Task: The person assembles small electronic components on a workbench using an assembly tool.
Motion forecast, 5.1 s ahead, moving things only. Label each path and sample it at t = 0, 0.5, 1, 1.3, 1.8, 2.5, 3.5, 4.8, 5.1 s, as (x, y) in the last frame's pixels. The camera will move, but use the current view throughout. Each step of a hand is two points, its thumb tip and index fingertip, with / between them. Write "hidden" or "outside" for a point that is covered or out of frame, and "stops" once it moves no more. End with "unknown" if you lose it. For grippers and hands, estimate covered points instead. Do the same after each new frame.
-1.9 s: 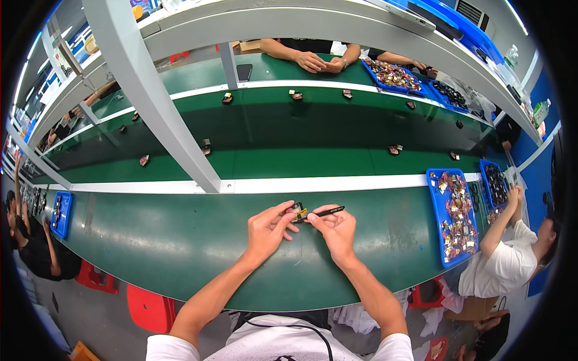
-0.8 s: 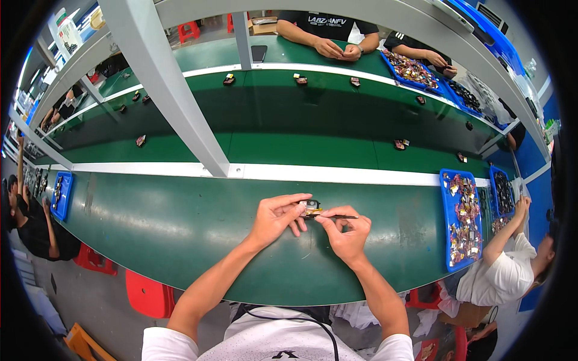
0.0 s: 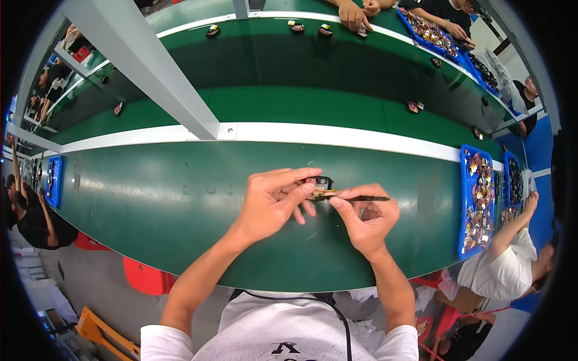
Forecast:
small black electronic assembly with yellow-taped battery: (320, 188) (311, 188) (311, 188) (308, 190) (296, 169) (214, 91) stops
black tweezers: (355, 199) (341, 207) (336, 208) (334, 212) (324, 205) (331, 189) (329, 184) stops
left hand: (309, 187)/(318, 171) (298, 182)/(305, 169) (298, 184)/(307, 171) (296, 184)/(304, 175) (296, 163)/(299, 156) (295, 247)/(299, 246) outside outside outside
right hand: (333, 197)/(342, 196) (325, 204)/(335, 201) (319, 204)/(326, 203) (315, 206)/(320, 206) (317, 194)/(317, 194) (317, 184)/(325, 182) (315, 178)/(323, 176) stops

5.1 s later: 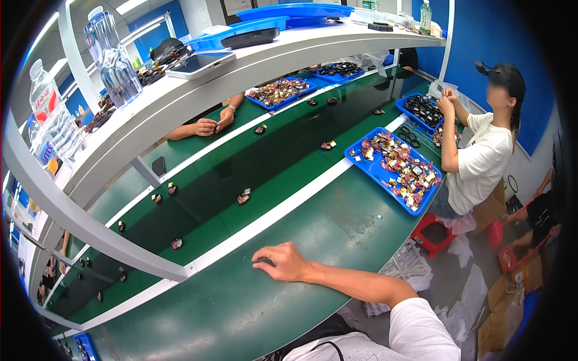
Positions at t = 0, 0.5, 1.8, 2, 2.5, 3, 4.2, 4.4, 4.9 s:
left hand: outside outside (253, 327)/(233, 310) (254, 328)/(234, 311) (253, 332)/(235, 316) (249, 336)/(236, 324) (232, 334)/(235, 332) (227, 328)/(237, 329) (234, 322)/(235, 317)

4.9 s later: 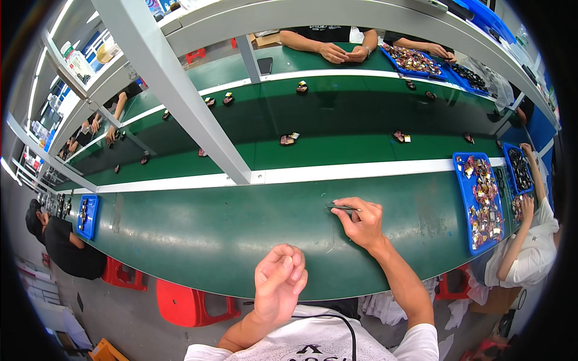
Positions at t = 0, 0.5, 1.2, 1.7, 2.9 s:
left hand: (287, 259)/(291, 253) (287, 279)/(280, 272) (281, 289)/(269, 276) (278, 288)/(266, 275) (307, 153)/(299, 159)

